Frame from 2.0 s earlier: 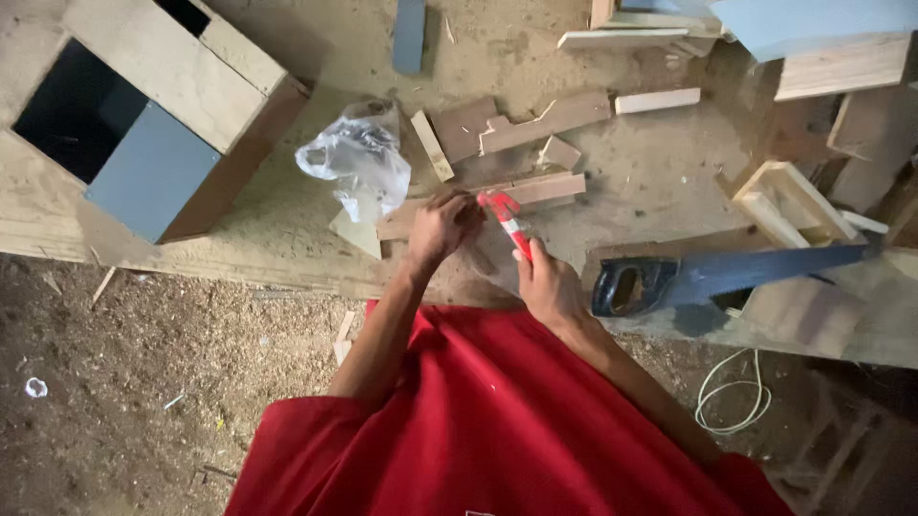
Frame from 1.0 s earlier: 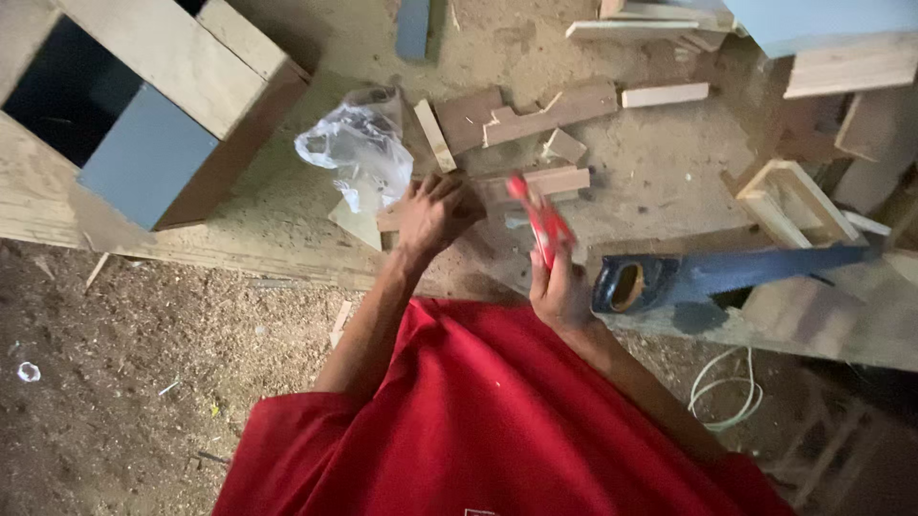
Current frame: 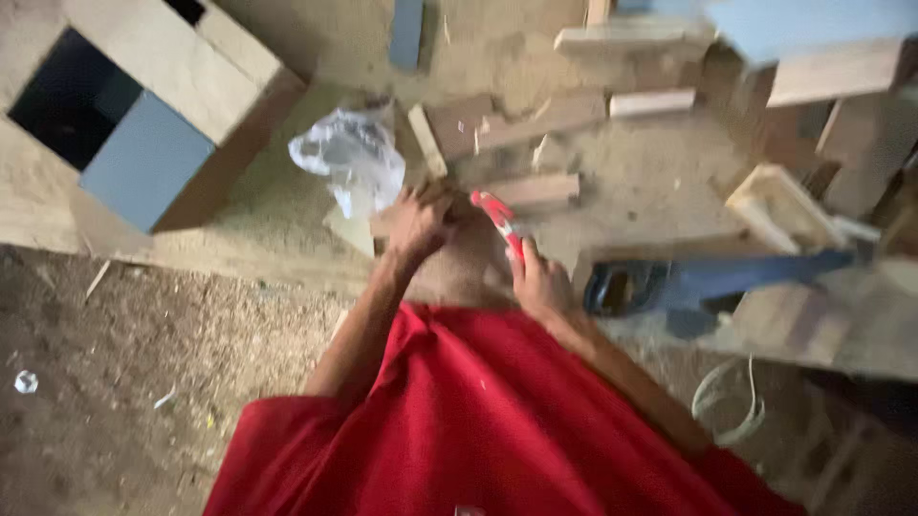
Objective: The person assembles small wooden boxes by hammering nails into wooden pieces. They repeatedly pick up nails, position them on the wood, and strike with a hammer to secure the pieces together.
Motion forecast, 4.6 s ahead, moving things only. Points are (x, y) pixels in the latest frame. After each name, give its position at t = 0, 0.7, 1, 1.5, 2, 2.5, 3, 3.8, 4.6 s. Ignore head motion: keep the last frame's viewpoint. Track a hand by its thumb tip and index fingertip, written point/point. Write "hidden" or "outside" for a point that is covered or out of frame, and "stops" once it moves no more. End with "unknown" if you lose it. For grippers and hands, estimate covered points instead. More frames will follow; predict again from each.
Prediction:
red claw hammer: (508, 232) (535, 236) (532, 226) (516, 206) (506, 232) (538, 199) (527, 216) (527, 232) (512, 239)
left hand: (452, 218)/(459, 193) (467, 225)/(455, 197) (469, 223)/(458, 188) (464, 226)/(455, 178) (465, 227)/(455, 170) (464, 228)/(477, 198) (476, 221)/(468, 186) (466, 236)/(464, 196) (473, 229)/(464, 199)
right hand: (516, 248)/(527, 244) (510, 250)/(521, 253) (517, 247)/(526, 244) (511, 236)/(520, 230) (499, 244)/(511, 242) (532, 231)/(540, 230) (530, 243)/(538, 247) (526, 253)/(535, 255) (515, 255)/(528, 244)

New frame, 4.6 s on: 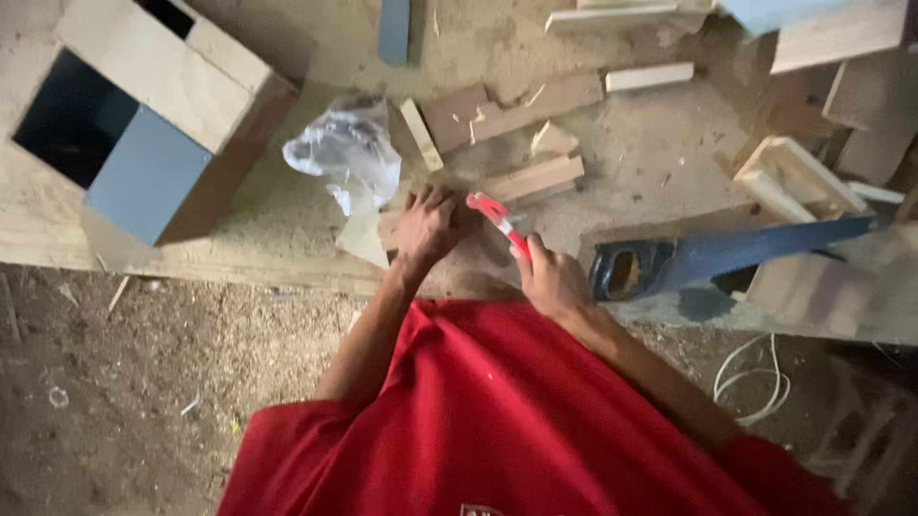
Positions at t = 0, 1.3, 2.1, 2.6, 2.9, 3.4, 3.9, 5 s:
red claw hammer: (509, 229) (530, 236) (511, 216) (524, 210) (520, 215) (536, 205) (598, 208) (624, 149)
long nailed wooden strip assembly: (475, 202) (465, 202) (472, 201) (469, 205) (468, 200) (466, 203) (496, 221) (469, 151)
left hand: (470, 222)/(459, 192) (470, 232)/(439, 161) (466, 227)/(444, 159) (451, 232)/(468, 209) (465, 234)/(445, 167) (465, 224)/(455, 188) (501, 245)/(478, 225) (432, 141)/(454, 100)
right hand: (513, 246)/(526, 233) (510, 243)/(520, 233) (513, 237)/(523, 232) (529, 233)/(542, 239) (521, 240)/(530, 238) (538, 227)/(546, 234) (586, 232)/(592, 244) (627, 174)/(598, 197)

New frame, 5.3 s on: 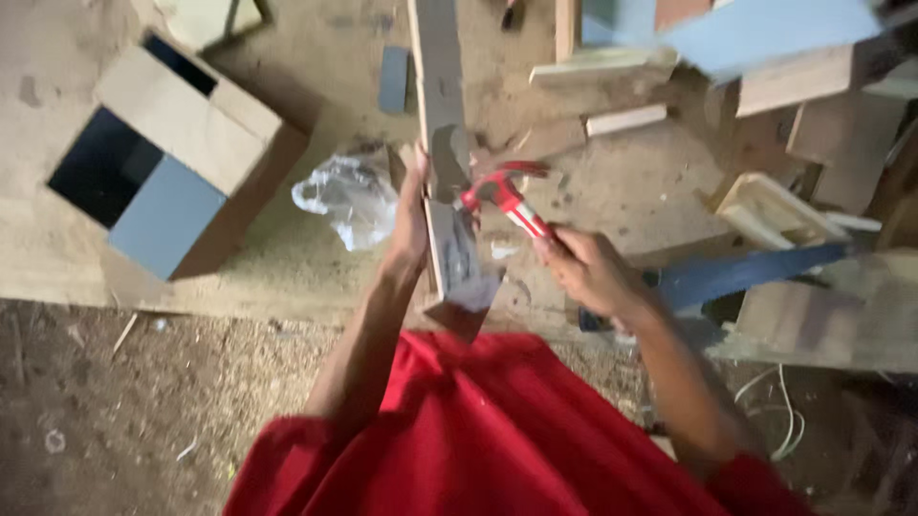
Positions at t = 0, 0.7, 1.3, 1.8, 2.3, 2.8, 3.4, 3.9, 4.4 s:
red claw hammer: (528, 219) (582, 210) (585, 214) (544, 237) (533, 232) (542, 213) (585, 196) (536, 223) (552, 222)
long nailed wooden strip assembly: (448, 158) (491, 204) (498, 213) (478, 216) (477, 217) (482, 211) (484, 215) (480, 219) (487, 213)
left hand: (413, 141)/(465, 131) (469, 205)/(460, 204) (466, 196)/(478, 223) (486, 234)/(446, 197) (476, 246)/(450, 216) (493, 250)/(439, 206) (494, 256)/(440, 209) (480, 239)/(443, 208) (455, 232)/(441, 218)
right hand: (541, 231)/(537, 246) (582, 214)/(572, 240) (563, 225)/(564, 236) (539, 249)/(543, 264) (541, 232)/(543, 248) (545, 228)/(542, 241) (556, 224)/(554, 235) (543, 225)/(552, 232) (540, 235)/(547, 237)

